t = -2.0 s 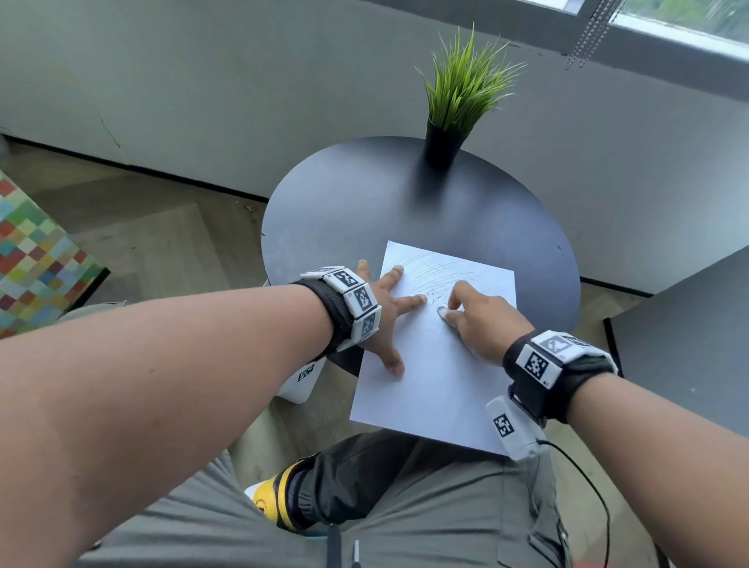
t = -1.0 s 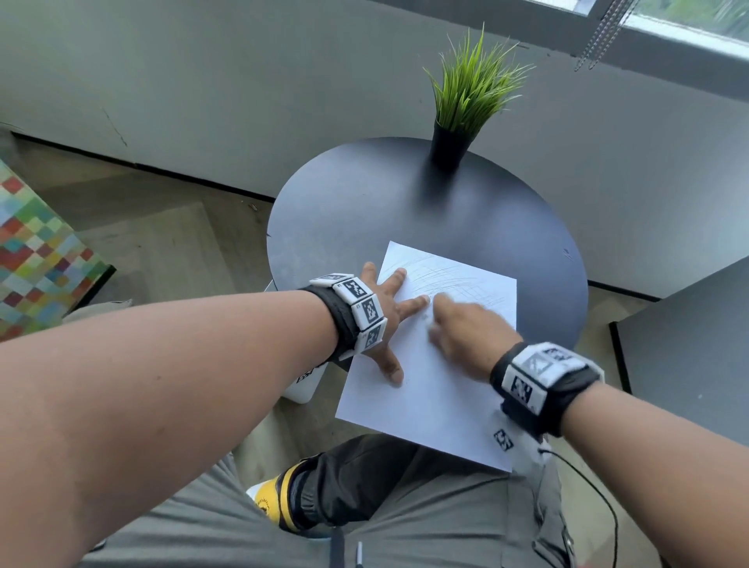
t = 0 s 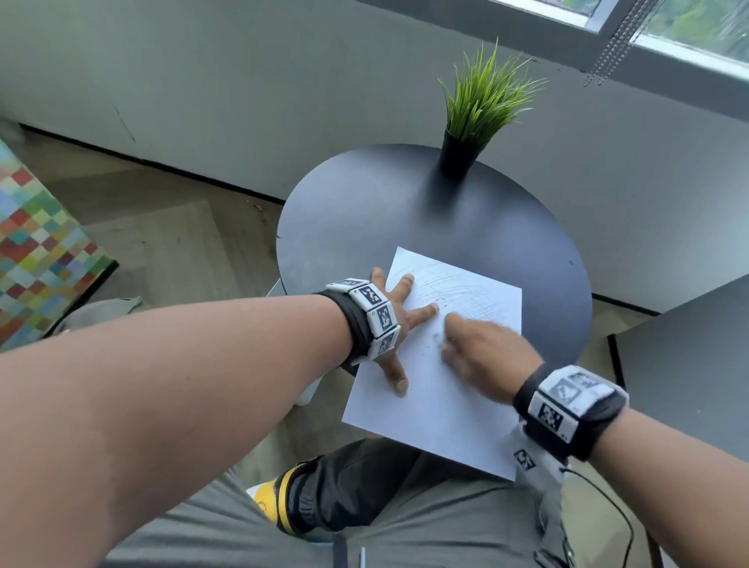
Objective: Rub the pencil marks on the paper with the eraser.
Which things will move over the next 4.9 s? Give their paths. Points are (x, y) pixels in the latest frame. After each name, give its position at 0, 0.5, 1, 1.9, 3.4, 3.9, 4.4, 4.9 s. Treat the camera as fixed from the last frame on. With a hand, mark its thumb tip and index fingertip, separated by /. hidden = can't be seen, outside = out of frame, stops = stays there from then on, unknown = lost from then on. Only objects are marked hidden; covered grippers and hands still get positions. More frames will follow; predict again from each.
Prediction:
small white eraser: (440, 341) (429, 350) (432, 331) (409, 361) (440, 333) (459, 338) (494, 329) (480, 324)
left hand: (407, 394)/(438, 300) (409, 392)/(440, 301) (406, 395)/(438, 301) (414, 399)/(434, 299) (413, 398)/(439, 300) (413, 397)/(438, 301) (431, 396)/(446, 304) (429, 401)/(445, 305)
right hand: (443, 343)/(458, 343) (430, 355)/(440, 353) (435, 336)/(441, 332) (423, 372)/(423, 361) (446, 341)/(454, 337) (463, 337)/(476, 340) (495, 320)/(504, 325) (480, 324)/(485, 329)

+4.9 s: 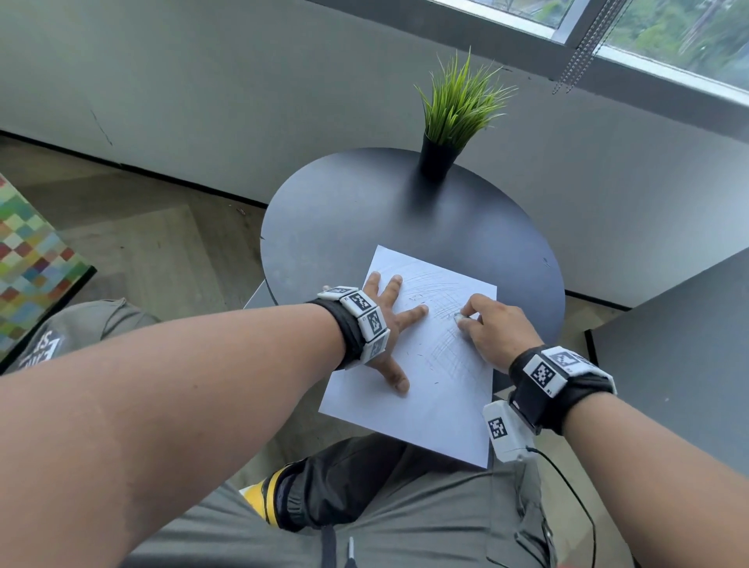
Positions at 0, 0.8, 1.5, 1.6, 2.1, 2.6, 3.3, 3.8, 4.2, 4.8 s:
small white eraser: (460, 319) (446, 321) (438, 333) (415, 361) (449, 326) (447, 331) (445, 339) (433, 354) (450, 336) (420, 377)
left hand: (412, 393)/(427, 302) (411, 392)/(427, 300) (401, 392)/(425, 300) (400, 392)/(425, 300) (396, 391)/(425, 300) (409, 389)/(423, 298) stops
right hand: (460, 318)/(464, 323) (446, 320)/(451, 324) (443, 333)/(443, 334) (420, 363)/(419, 363) (450, 326)/(452, 328) (448, 331)/(453, 333) (446, 338)/(454, 342) (435, 351)/(443, 354) (453, 336)/(458, 338) (423, 378)/(430, 377)

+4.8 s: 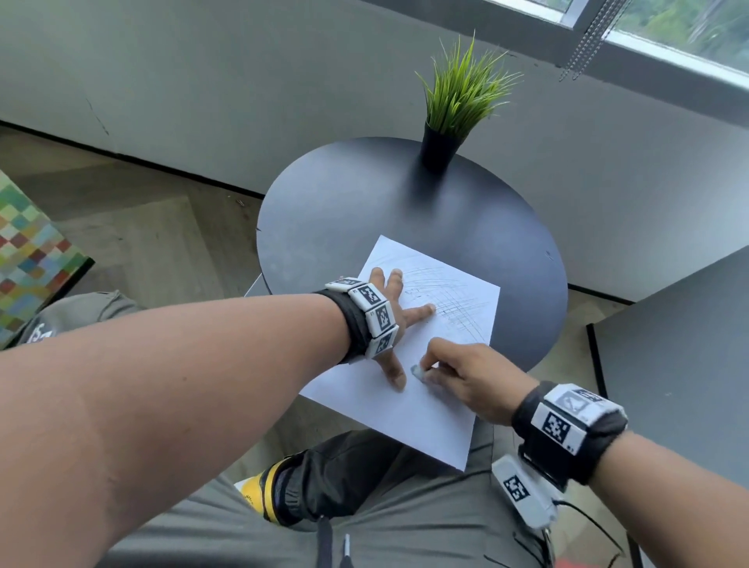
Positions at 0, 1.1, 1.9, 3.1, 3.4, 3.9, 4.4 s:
small white eraser: (419, 372) (447, 334) (442, 335) (424, 377) (421, 382) (436, 352) (448, 346)
right hand: (422, 374)/(429, 373) (447, 334)/(455, 335) (442, 335)/(450, 337) (432, 383)/(435, 379) (431, 390)/(436, 389) (437, 352)/(446, 352) (448, 344)/(457, 344)

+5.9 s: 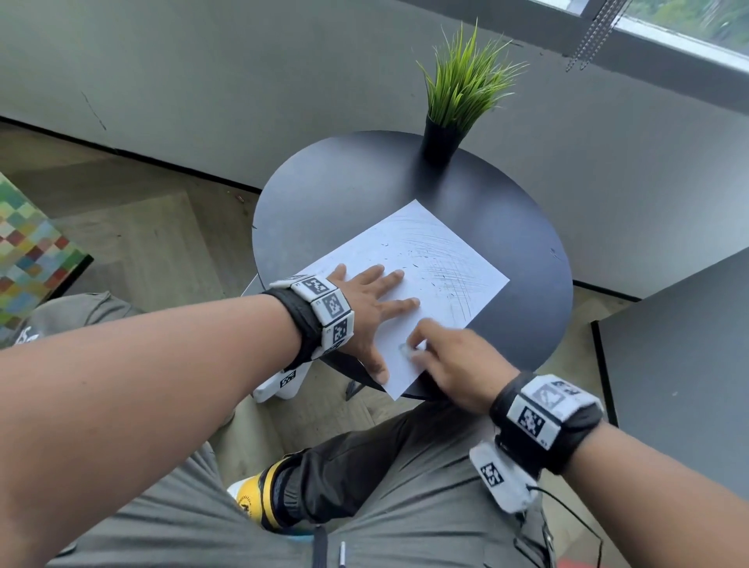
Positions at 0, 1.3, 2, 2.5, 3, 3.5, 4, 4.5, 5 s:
small white eraser: (407, 350) (414, 350) (410, 365) (441, 333) (404, 364) (457, 323) (423, 352) (426, 355) (407, 375)
left hand: (385, 380)/(416, 295) (383, 384)/(417, 295) (398, 382)/(423, 294) (401, 386)/(425, 294) (400, 386)/(423, 295) (399, 387)/(423, 296) (405, 385)/(422, 295) stops
right hand: (407, 349)/(415, 349) (416, 352)/(426, 350) (414, 372)/(419, 368) (438, 328)/(445, 330) (404, 370)/(407, 362) (453, 318)/(460, 323) (425, 353)/(434, 351) (425, 354)/(438, 354) (407, 381)/(423, 379)

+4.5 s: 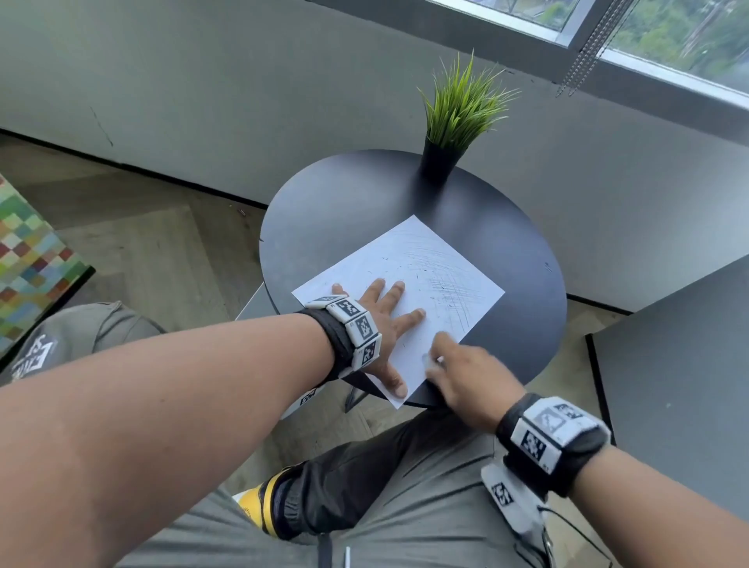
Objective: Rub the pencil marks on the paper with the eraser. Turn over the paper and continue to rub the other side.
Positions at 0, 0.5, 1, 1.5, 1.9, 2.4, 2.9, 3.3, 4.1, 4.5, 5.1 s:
white paper sheet with pencil marks: (401, 302) (402, 301) (402, 302) (395, 302) (375, 323) (324, 329) (361, 286) (442, 208) (391, 276) (390, 307) (443, 338)
small white eraser: (429, 362) (412, 381) (438, 337) (478, 323) (490, 329) (497, 329) (497, 329) (497, 329) (497, 329) (500, 320) (441, 303)
left hand: (407, 396)/(421, 306) (408, 395)/(421, 305) (405, 396)/(421, 305) (408, 393)/(417, 306) (393, 320)/(379, 301) (270, 268)/(248, 284) (354, 199)/(372, 101) (374, 178)/(394, 162) (313, 244)/(311, 236) (320, 278)/(308, 237) (377, 354)/(381, 336)
right hand: (426, 363)/(439, 362) (410, 389)/(425, 386) (434, 337)/(445, 336) (475, 322)/(483, 325) (462, 330)/(472, 325) (401, 357)/(403, 333) (442, 304)/(451, 278) (479, 262)/(497, 234) (484, 322)/(482, 313) (490, 328)/(492, 314) (440, 307)/(437, 300)

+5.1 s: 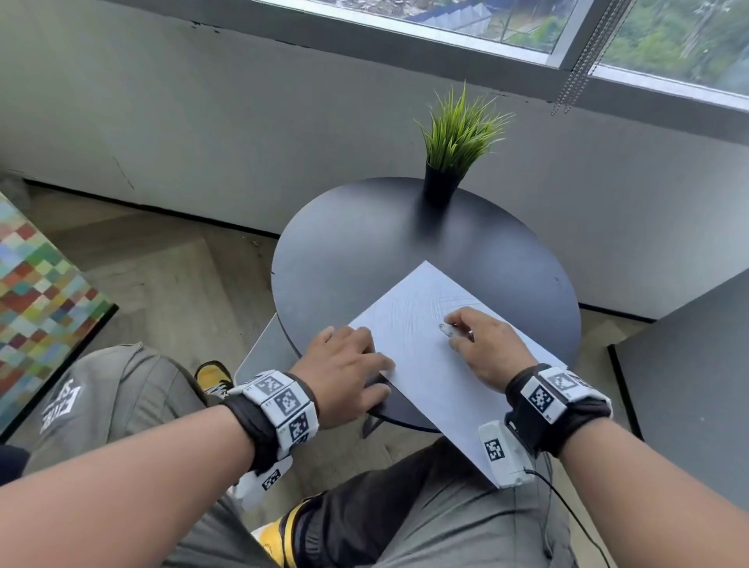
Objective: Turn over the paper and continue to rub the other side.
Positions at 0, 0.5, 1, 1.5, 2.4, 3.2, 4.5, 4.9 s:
white paper sheet with pencil marks: (454, 363) (460, 368) (455, 379) (458, 365) stops
small white eraser: (448, 330) (440, 324) (400, 308) (391, 305) (403, 303) hidden (383, 303) hidden
left hand: (389, 383)/(392, 363) (367, 334)/(376, 303) (380, 357)/(393, 302) (374, 341)/(405, 299) (388, 351)/(402, 296) (374, 374)/(399, 296) (380, 367)/(404, 293) (380, 370)/(406, 292)
right hand: (449, 331)/(446, 324) (439, 326)/(446, 325) (401, 318)/(410, 315) (400, 324)/(399, 317) (407, 316)/(413, 313) (376, 353)/(381, 347) (399, 318)/(394, 314) (392, 357)/(383, 353)

